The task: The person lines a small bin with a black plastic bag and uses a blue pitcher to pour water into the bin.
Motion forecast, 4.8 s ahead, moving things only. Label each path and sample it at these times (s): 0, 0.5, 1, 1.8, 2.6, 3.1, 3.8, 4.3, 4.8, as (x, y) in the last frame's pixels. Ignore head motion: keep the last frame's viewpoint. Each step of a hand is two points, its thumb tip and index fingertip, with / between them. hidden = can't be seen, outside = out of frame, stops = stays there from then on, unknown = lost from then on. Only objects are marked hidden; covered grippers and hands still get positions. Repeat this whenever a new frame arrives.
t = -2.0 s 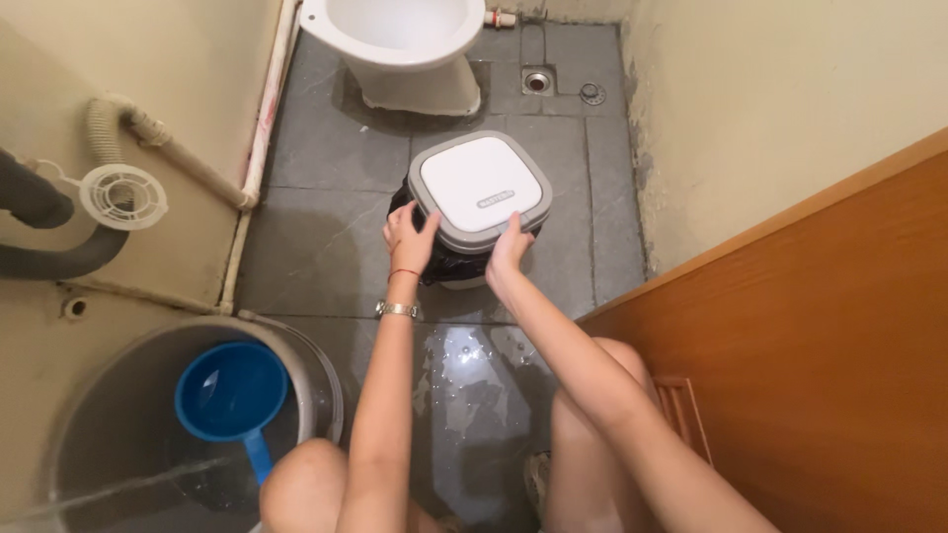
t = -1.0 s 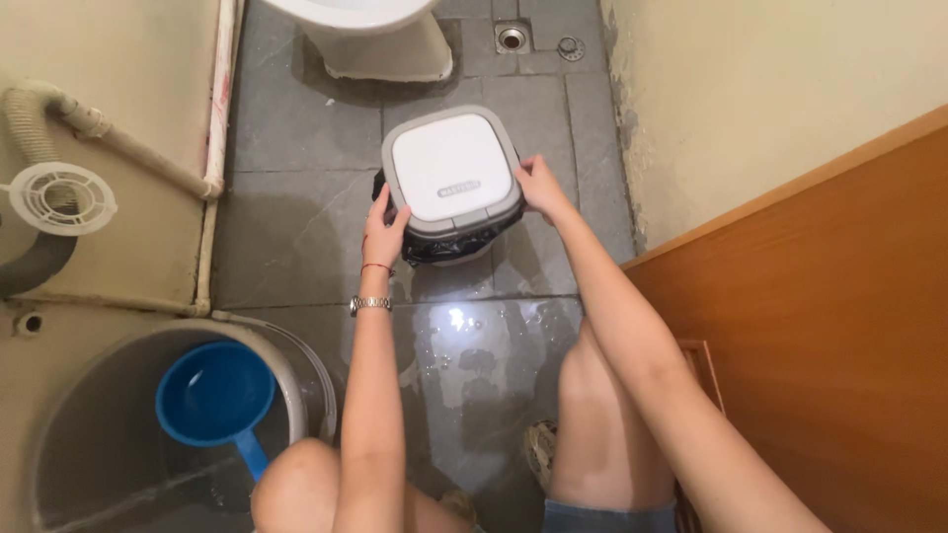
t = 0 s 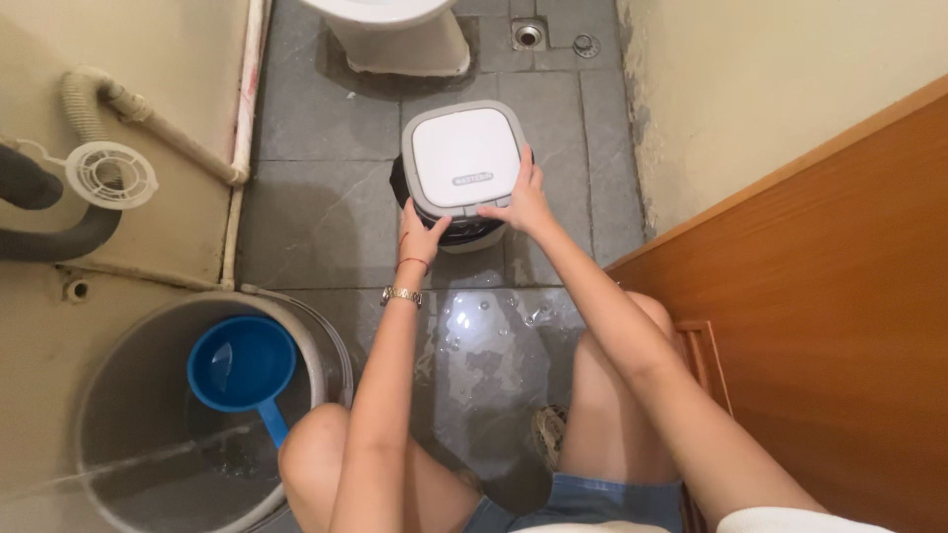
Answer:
small gray bin with white lid and black liner: (465, 170) (463, 163) (463, 166) (459, 164) (463, 163) (466, 165) (470, 168) (473, 173) (530, 85)
left hand: (447, 218)/(408, 196) (413, 185)/(387, 170) (421, 161)/(406, 138) (486, 216)/(410, 156) (479, 209)/(398, 160) (479, 209)/(401, 160) (421, 187)/(407, 171) (431, 179)/(407, 170) (443, 45)/(370, 34)
right hand: (479, 215)/(532, 148) (484, 203)/(524, 137) (484, 211)/(517, 138) (488, 205)/(511, 131) (456, 27)/outside (500, 34)/(518, 28) (524, 146)/(527, 131) (524, 145)/(536, 134) (624, 96)/(630, 113)

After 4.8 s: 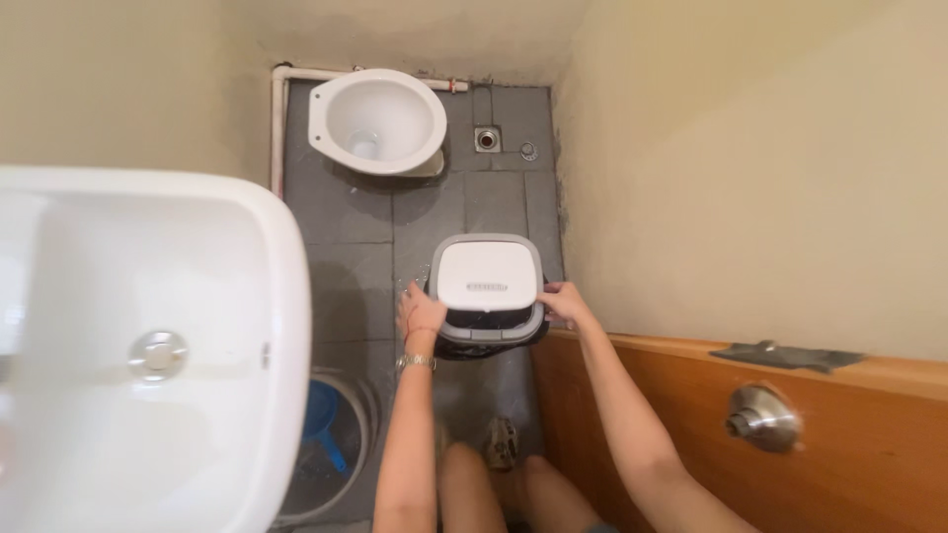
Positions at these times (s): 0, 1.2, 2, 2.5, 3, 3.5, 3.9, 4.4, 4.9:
small gray bin with white lid and black liner: (486, 293) (524, 108) (539, 77) (537, 58) (534, 74) (532, 77) (536, 69) (533, 75) (532, 77)
left hand: (447, 293)/(410, 278) (455, 154)/(450, 153) (468, 121)/(464, 115) (467, 120)/(460, 113) (470, 127)/(463, 119) (472, 129)/(467, 117) (468, 133)/(464, 122) (471, 136)/(466, 125) (473, 108)/(472, 105)
right hand: (532, 293)/(538, 289) (544, 117)/(544, 131) (538, 95)/(539, 104) (566, 55)/(574, 61) (571, 73)/(583, 88) (561, 80)/(579, 91) (585, 73)/(575, 88) (562, 82)/(576, 88) (521, 135)/(529, 141)

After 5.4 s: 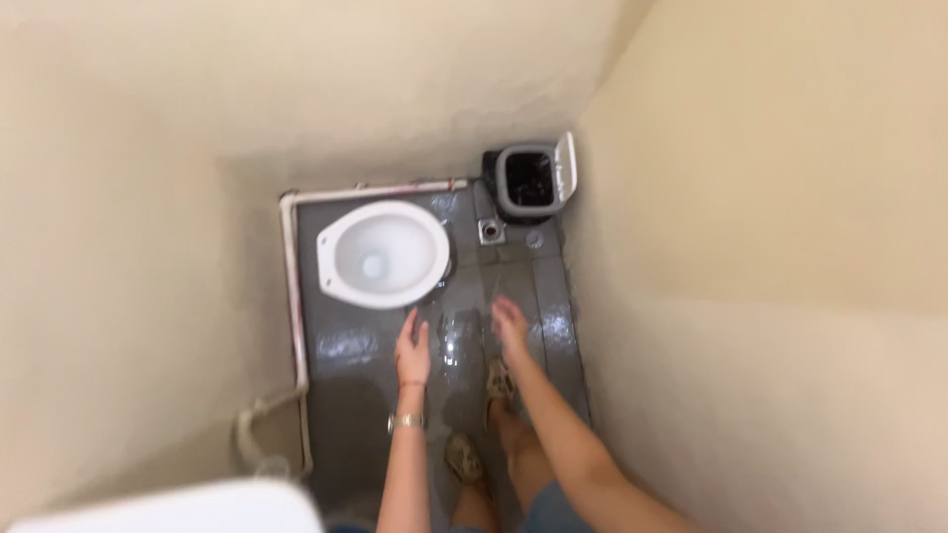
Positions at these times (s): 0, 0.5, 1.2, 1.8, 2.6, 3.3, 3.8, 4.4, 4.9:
left hand: (426, 324)/(415, 308) (375, 481)/(346, 450) outside outside outside (435, 479)/(422, 465) (294, 494)/(284, 473) outside outside
right hand: (494, 304)/(497, 295) (458, 372)/(448, 350) outside outside outside (459, 513)/(465, 510) outside outside outside

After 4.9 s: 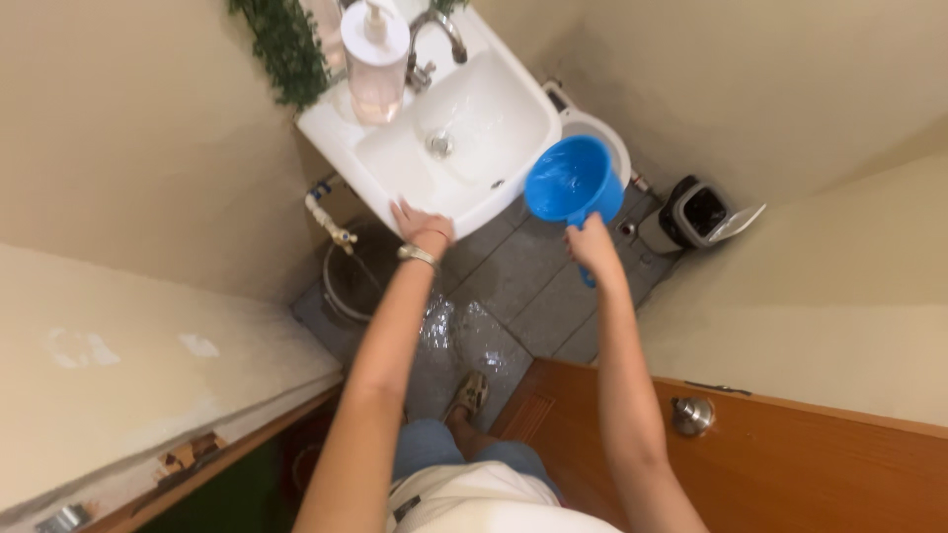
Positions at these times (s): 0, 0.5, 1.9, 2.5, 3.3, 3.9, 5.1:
blue plastic water dipper: (573, 182) (581, 188) (735, 183) (641, 210) (468, 246) hidden (528, 230)
left hand: (445, 216)/(429, 210) (482, 161)/(486, 154) (577, 148)/(593, 132) (476, 220)/(474, 186) (467, 222)/(473, 200) (475, 221)/(478, 198) (461, 227)/(484, 201)
right hand: (571, 225)/(574, 222) (580, 208)/(574, 215) (657, 197)/(676, 190) (597, 240)/(616, 236) (438, 205)/(462, 197) (411, 282)/(406, 283) (515, 266)/(506, 268)

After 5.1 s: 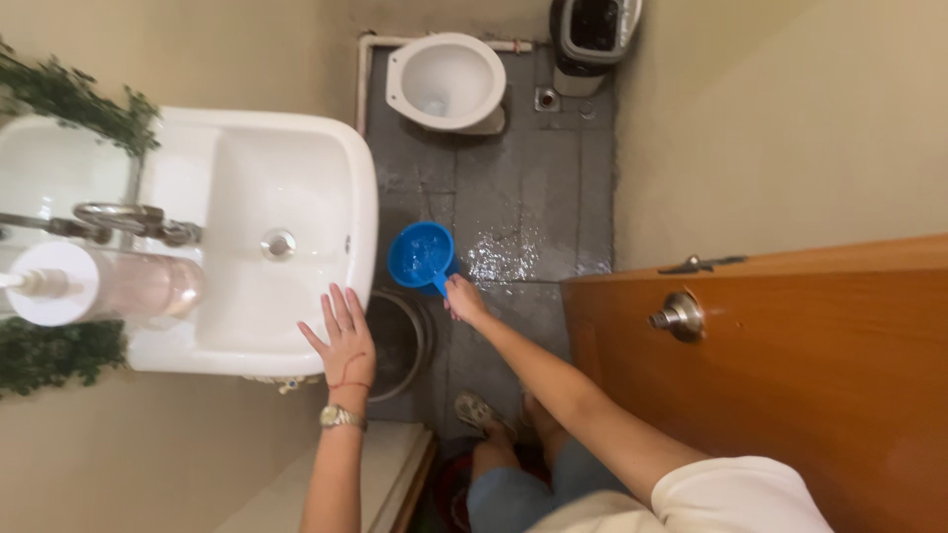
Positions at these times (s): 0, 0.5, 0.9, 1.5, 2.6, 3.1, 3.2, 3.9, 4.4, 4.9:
blue plastic water dipper: (421, 255) (394, 284) (388, 252) (406, 335) (372, 352) (428, 273) (428, 260) (417, 237) (462, 237) (446, 233)
left hand: (352, 327)/(345, 289) (349, 329)/(344, 289) (353, 324)/(348, 289) (359, 326)/(348, 289) (392, 347)/(391, 336) (438, 295)/(448, 294) (443, 283)/(447, 279) (429, 261)/(442, 263) (448, 281)/(450, 289) (452, 288)/(465, 292)
right hand: (449, 281)/(444, 288) (414, 266)/(414, 276) (423, 264)/(403, 272) (426, 364)/(431, 358) (405, 354)/(405, 354) (463, 291)/(466, 296) (463, 280)/(469, 282) (448, 245)/(452, 249) (481, 243)/(485, 256) (469, 246)/(477, 253)

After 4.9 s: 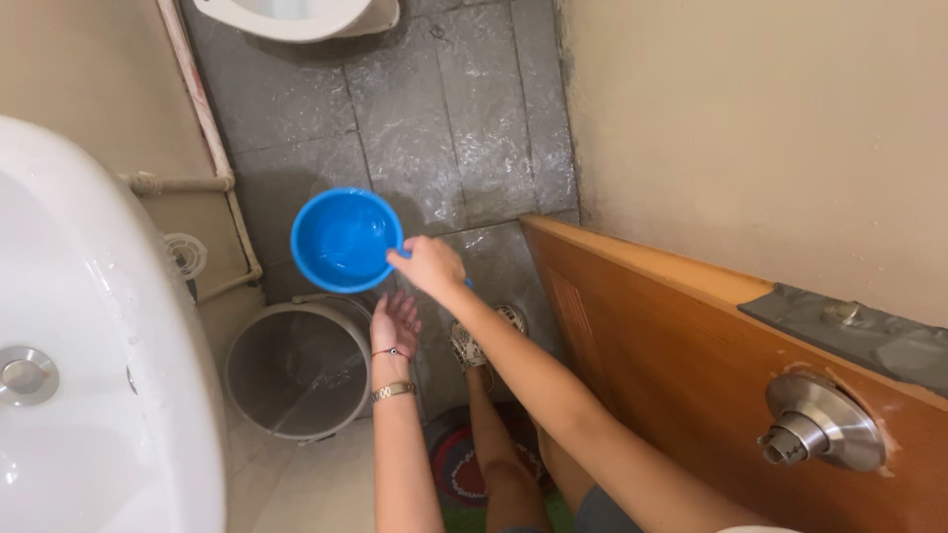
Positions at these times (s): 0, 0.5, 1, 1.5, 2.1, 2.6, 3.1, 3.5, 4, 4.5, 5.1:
blue plastic water dipper: (347, 240) (362, 230) (312, 170) (286, 152) (372, 195) (353, 185) (340, 301) (297, 386) (310, 339) (293, 393) (275, 463)
left hand: (383, 296)/(402, 290) (368, 306)/(389, 299) (390, 262)/(414, 254) (350, 194)/(367, 184) (346, 190)/(365, 177) (361, 256)/(379, 246) (353, 326)/(382, 334) (317, 388)/(301, 401) (315, 353)/(329, 357) (278, 438)/(296, 431) (260, 494)/(289, 484)
right hand: (388, 253)/(404, 254) (394, 219)/(409, 249) (363, 206)/(358, 203) (340, 188)/(334, 183) (357, 198)/(348, 192) (380, 224)/(377, 221) (387, 323)/(391, 321) (433, 315)/(433, 310) (428, 290)/(423, 287) (424, 338)/(413, 338) (385, 396)/(384, 397)

